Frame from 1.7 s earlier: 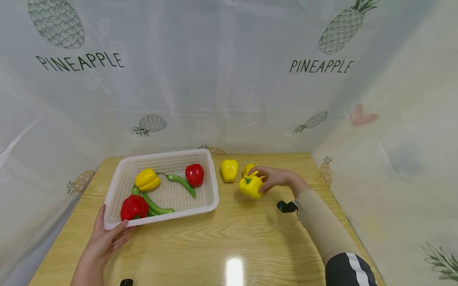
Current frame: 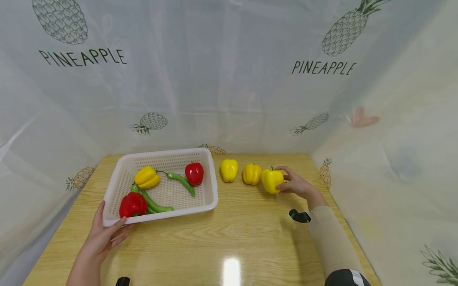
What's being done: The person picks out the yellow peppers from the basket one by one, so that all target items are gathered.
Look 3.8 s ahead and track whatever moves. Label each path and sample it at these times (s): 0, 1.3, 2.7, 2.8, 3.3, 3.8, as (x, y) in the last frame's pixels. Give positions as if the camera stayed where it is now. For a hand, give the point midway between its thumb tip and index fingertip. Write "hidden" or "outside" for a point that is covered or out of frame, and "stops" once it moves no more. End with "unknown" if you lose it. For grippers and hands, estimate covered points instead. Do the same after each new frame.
right hand: (279, 179) (280, 177) (281, 175) (281, 175) (281, 175) (280, 167)

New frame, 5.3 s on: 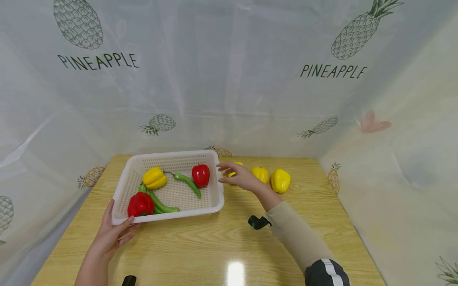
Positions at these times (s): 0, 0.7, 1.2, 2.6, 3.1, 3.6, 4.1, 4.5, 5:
right hand: (218, 175) (190, 178) (178, 180) (169, 177) (167, 178) (163, 180) (158, 181) stops

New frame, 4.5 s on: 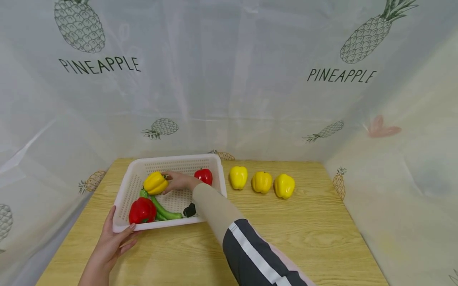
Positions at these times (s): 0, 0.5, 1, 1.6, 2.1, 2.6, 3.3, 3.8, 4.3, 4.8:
golden yellow bell pepper: (156, 183) (155, 186) (154, 186) (154, 186) (160, 187) (170, 190) (186, 181) (200, 182) (215, 180) (238, 180)
right hand: (158, 185) (158, 187) (157, 187) (155, 185) (157, 186) (166, 188) (184, 179) (200, 178) (216, 175) (239, 174)

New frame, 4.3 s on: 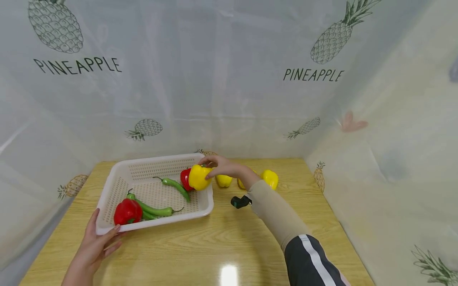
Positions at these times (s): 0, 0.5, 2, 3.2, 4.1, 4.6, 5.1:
golden yellow bell pepper: (200, 177) (223, 176) (272, 180) (289, 190) (289, 189) stops
right hand: (201, 173) (224, 171) (278, 175) (292, 186) (291, 182) stops

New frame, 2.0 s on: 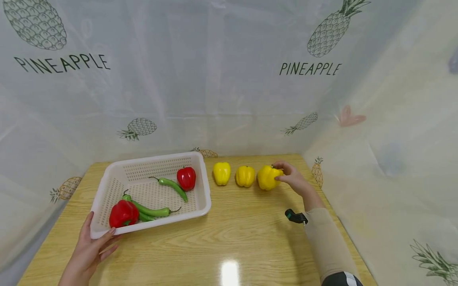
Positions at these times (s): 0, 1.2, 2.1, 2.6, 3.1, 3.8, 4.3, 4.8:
golden yellow bell pepper: (270, 178) (287, 188) (287, 186) stops
right hand: (276, 173) (290, 183) (289, 179) stops

